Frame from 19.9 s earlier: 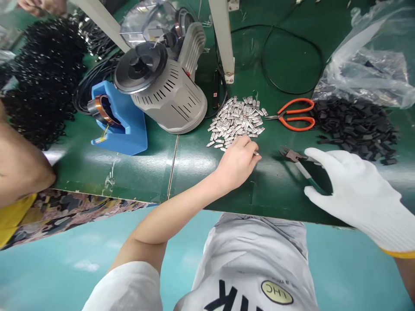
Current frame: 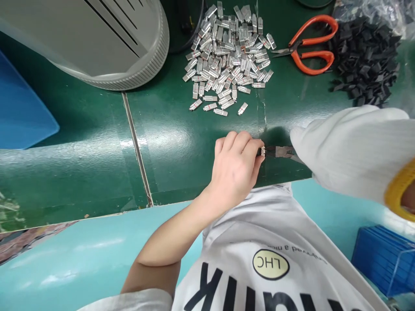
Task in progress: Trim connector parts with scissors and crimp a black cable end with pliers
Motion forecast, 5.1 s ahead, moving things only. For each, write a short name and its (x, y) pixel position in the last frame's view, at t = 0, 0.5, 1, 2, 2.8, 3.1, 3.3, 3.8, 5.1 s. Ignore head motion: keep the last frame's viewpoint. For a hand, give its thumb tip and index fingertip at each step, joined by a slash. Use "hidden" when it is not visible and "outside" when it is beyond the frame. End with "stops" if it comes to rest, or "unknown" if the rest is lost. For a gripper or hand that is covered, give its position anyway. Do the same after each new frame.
green-handled cutting pliers: hidden hidden hidden (295, 126) (299, 130) (302, 128) (302, 128) (309, 131) (322, 129)
left hand: (258, 154)/(262, 147) (263, 157)/(264, 150) (270, 160)/(273, 156) (330, 79)/(327, 76) outside outside outside (409, 108)/outside (326, 130)/(320, 121)

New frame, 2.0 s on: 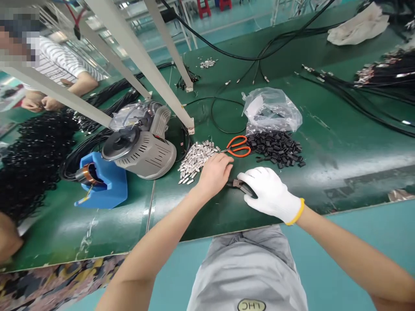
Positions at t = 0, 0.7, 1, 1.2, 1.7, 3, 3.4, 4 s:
left hand: (230, 165)/(233, 162) (266, 112)/(267, 115) (266, 114)/(268, 114) (273, 109)/(276, 108) (246, 177)/(252, 174) (235, 189)/(235, 184) (233, 187)/(238, 185) (237, 193)/(244, 194)
right hand: (248, 192)/(240, 179) (251, 189)/(239, 176) (251, 187)/(243, 177) (251, 189)/(244, 175) (246, 192)/(247, 184) (257, 173)/(252, 171) (257, 174)/(251, 173) (243, 200)/(242, 180)

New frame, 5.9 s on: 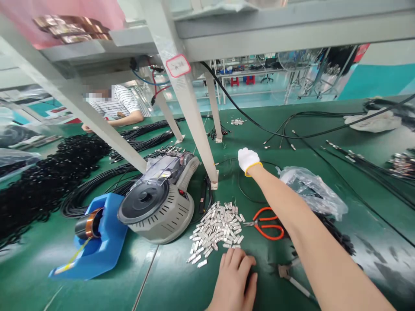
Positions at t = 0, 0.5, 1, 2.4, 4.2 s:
thin black cable: (263, 164) (328, 197) (379, 225) outside outside
left hand: (250, 274)/(257, 269) (254, 286)/(259, 282) (260, 285)/(260, 279) (262, 285)/(261, 276) outside
right hand: (236, 158)/(240, 153) (378, 167)/(355, 153) outside outside/(404, 255) outside

